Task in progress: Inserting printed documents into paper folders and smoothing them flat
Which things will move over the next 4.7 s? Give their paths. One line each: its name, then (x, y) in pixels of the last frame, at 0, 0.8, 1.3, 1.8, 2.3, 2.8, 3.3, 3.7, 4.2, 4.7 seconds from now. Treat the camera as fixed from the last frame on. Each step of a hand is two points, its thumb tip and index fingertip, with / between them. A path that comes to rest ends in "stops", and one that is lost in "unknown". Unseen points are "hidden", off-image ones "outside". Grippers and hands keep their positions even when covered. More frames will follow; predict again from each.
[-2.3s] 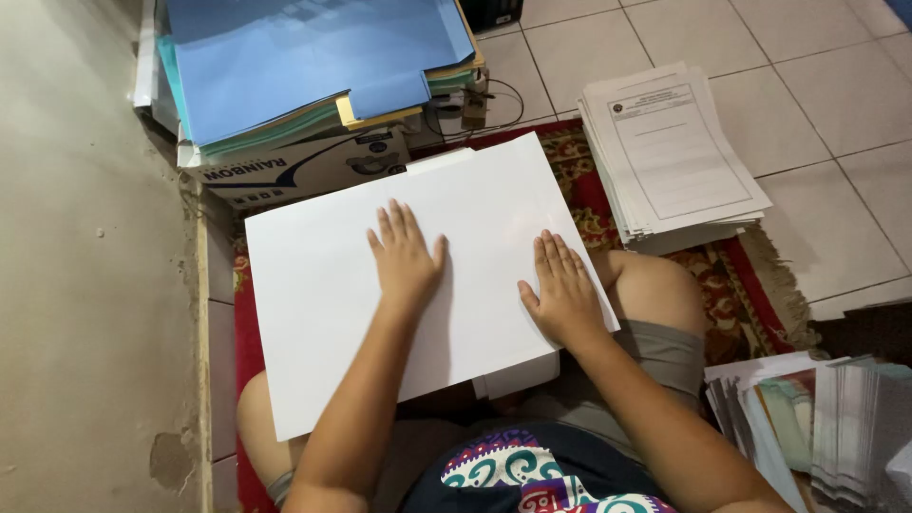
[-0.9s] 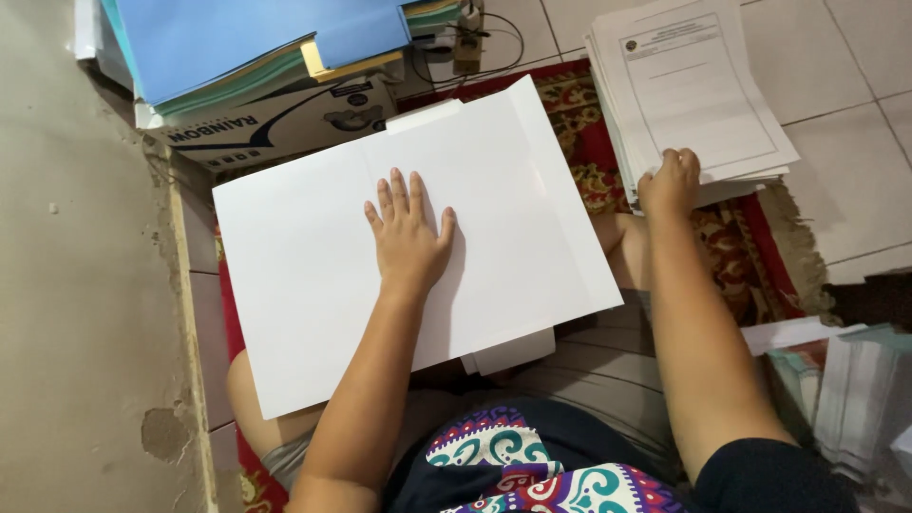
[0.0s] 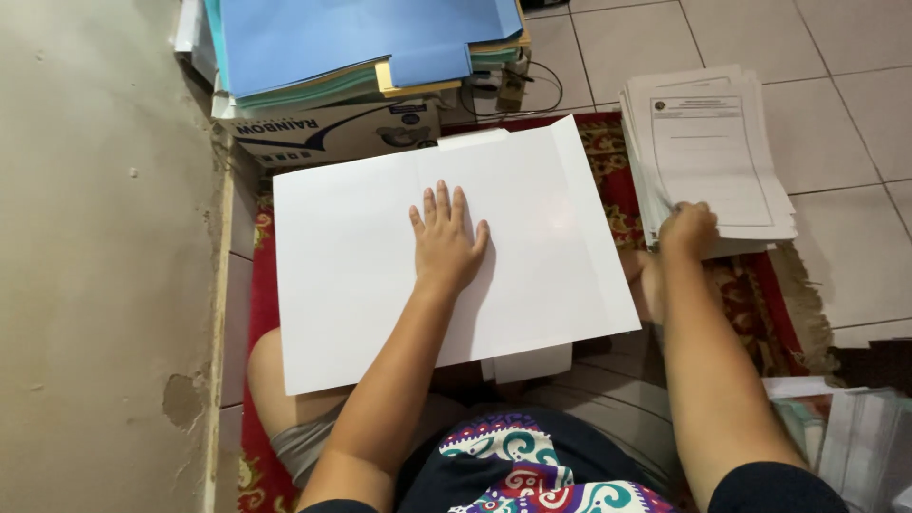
white paper folder with printed cover: (711, 160) (499, 189) (515, 185) (512, 233) (507, 242) (507, 240) (501, 240) (497, 226) (450, 258) (453, 261)
left hand: (485, 224)/(459, 192) (442, 215)/(429, 180) (450, 209)/(441, 182) (437, 229)/(429, 198) (442, 235)/(431, 200) (441, 234)/(430, 198) (441, 235)/(428, 199) (432, 226)/(432, 196) (372, 223)/(379, 200) (256, 289)/(257, 244)
right hand: (680, 216)/(678, 216) (486, 317)/(478, 287) (584, 237)/(600, 196) (585, 258)/(596, 208) (585, 270)/(593, 219) (593, 256)/(607, 219) (575, 255)/(578, 219) (537, 215)/(525, 200) (452, 281)/(447, 244) (450, 282)/(442, 250)

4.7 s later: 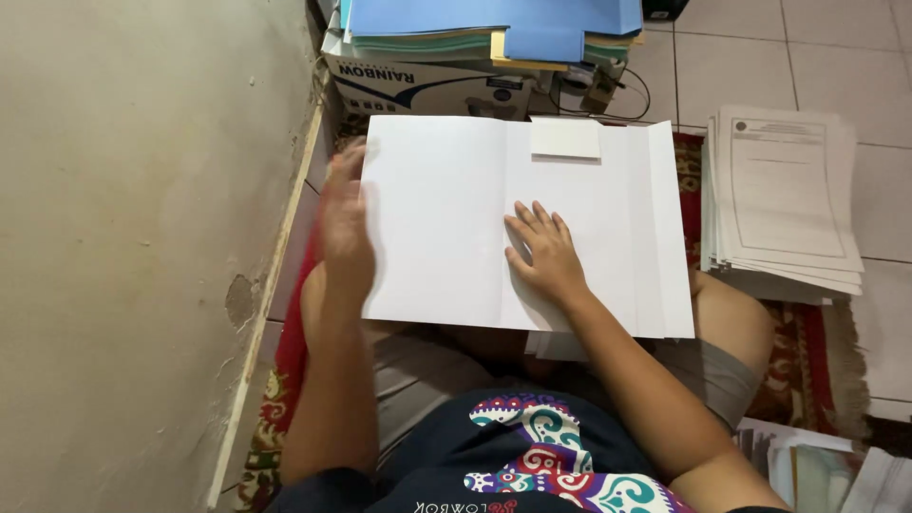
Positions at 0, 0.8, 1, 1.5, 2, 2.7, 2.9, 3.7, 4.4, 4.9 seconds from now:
left hand: (366, 192)/(371, 155) (520, 180)/(528, 160) (520, 181)/(528, 159) (522, 182)/(529, 160) (520, 182)/(525, 159) (519, 181)/(523, 159) (519, 180)/(521, 158) (523, 181)/(522, 154) (524, 187)/(520, 161) (523, 213)/(515, 180)
right hand: (507, 251)/(505, 220) (523, 239)/(529, 209) (546, 231)/(568, 199) (609, 264)/(638, 231) (604, 166)/(629, 139) (607, 221)/(630, 192) (604, 279)/(628, 238) (603, 142)/(632, 118) (610, 225)/(637, 198) (611, 222)/(639, 195)

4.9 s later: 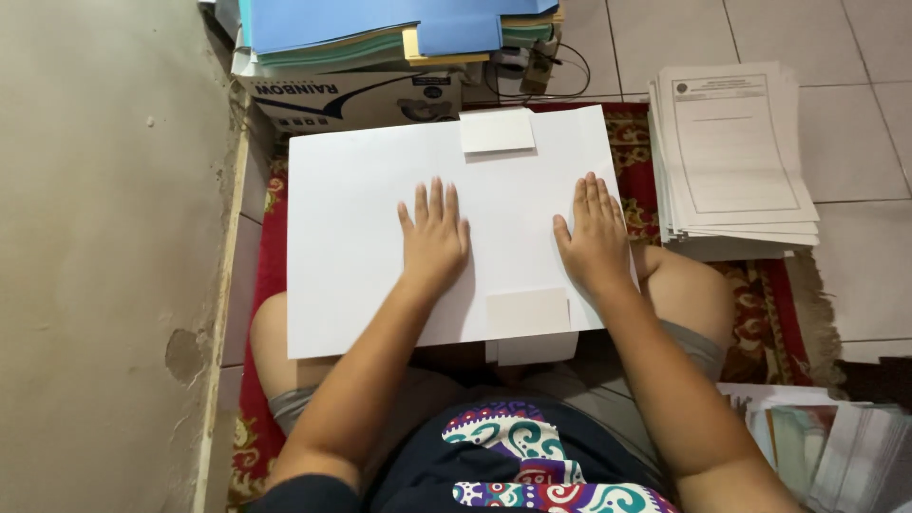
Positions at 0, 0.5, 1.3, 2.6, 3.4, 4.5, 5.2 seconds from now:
left hand: (464, 222)/(451, 188) (452, 144)/(436, 116) (460, 201)/(451, 169) stops
right hand: (555, 218)/(580, 185) (554, 217)/(580, 184) (561, 308)/(558, 225) (488, 349)/(472, 277) (474, 161)/(498, 126) (476, 135)/(491, 106) (567, 262)/(582, 222)

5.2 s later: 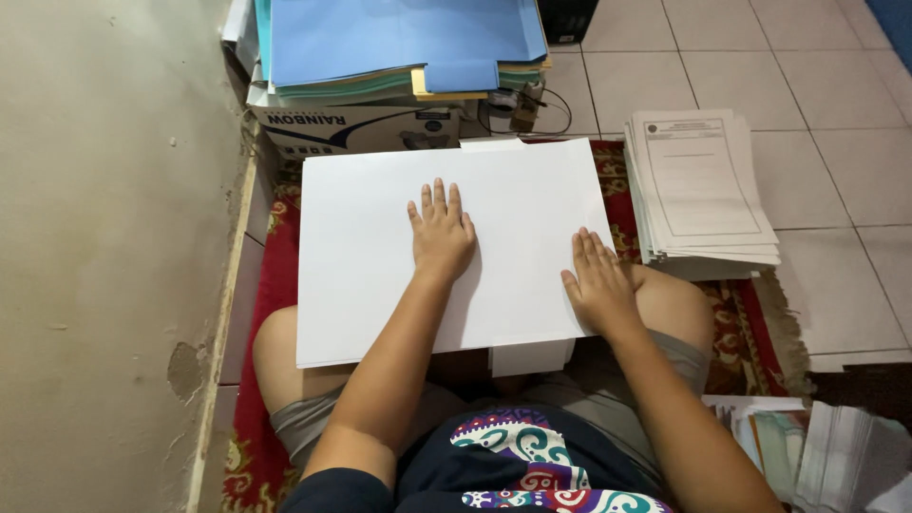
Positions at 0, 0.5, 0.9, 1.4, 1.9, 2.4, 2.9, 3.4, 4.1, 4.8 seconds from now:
left hand: (466, 219)/(454, 190) (470, 217)/(454, 188) (469, 218)/(454, 187) (470, 219)/(453, 189) (475, 196)/(444, 169) (464, 195)/(448, 167) (489, 258)/(480, 227) (490, 261)/(481, 229) (483, 216)/(462, 187) (483, 216)/(459, 186)
right hand: (563, 273)/(576, 237) (532, 174)/(554, 147) (538, 173)/(557, 149) (544, 222)/(564, 195) stops

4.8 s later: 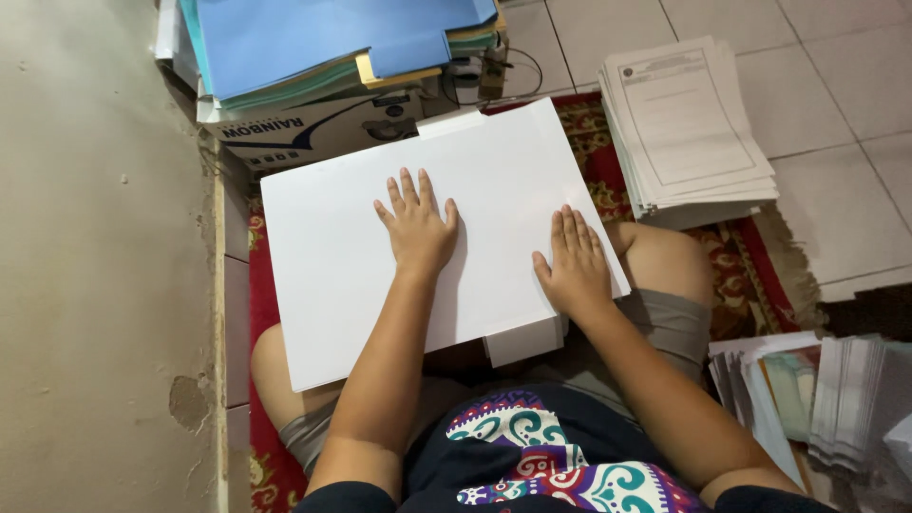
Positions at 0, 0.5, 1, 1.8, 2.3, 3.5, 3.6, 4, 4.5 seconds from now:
white paper folder with printed cover: (683, 117) (683, 117) (692, 126) (685, 118) (683, 119) (488, 208) (498, 213) (516, 214) (521, 215)
left hand: (451, 204)/(422, 175) (451, 204)/(421, 175) (451, 205)/(421, 175) (450, 204)/(421, 177) (449, 204)/(421, 178) (440, 205)/(430, 183) (444, 209)/(435, 184) (452, 211)/(448, 184) (447, 215)/(448, 188)
right hand: (535, 255)/(557, 217) (617, 206)/(624, 217) (650, 195)/(672, 182) (645, 194)/(666, 186) (645, 193)/(675, 173) (518, 282)/(514, 246) (569, 235)/(586, 207) (576, 243)/(604, 214) (585, 256)/(609, 231)

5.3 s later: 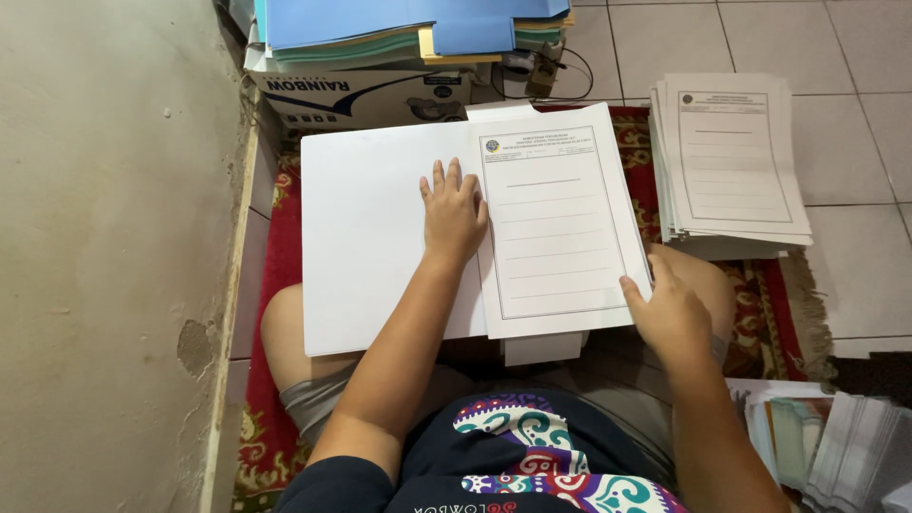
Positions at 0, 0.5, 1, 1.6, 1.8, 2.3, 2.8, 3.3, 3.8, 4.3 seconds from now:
white paper folder with printed cover: (553, 221) (550, 217) (543, 213) (539, 213) (540, 213) (539, 213) (539, 208) (466, 230) (478, 230) (478, 229)
left hand: (479, 200)/(476, 184) (463, 206)/(460, 175) (462, 203)/(452, 174) (459, 209)/(458, 176) (458, 210)/(458, 177) (458, 210)/(456, 177) (453, 207)/(457, 178) (384, 184)/(395, 164) (296, 251)/(282, 245) (469, 186)/(467, 164)
right hand: (626, 277)/(651, 258) (621, 267)/(630, 224) (619, 262)/(628, 216) (613, 261)/(619, 221) (610, 262)/(614, 220) (619, 262)/(624, 223) (605, 234)/(580, 216) (468, 256)/(457, 228) (460, 268)/(459, 236) (479, 258)/(470, 238)

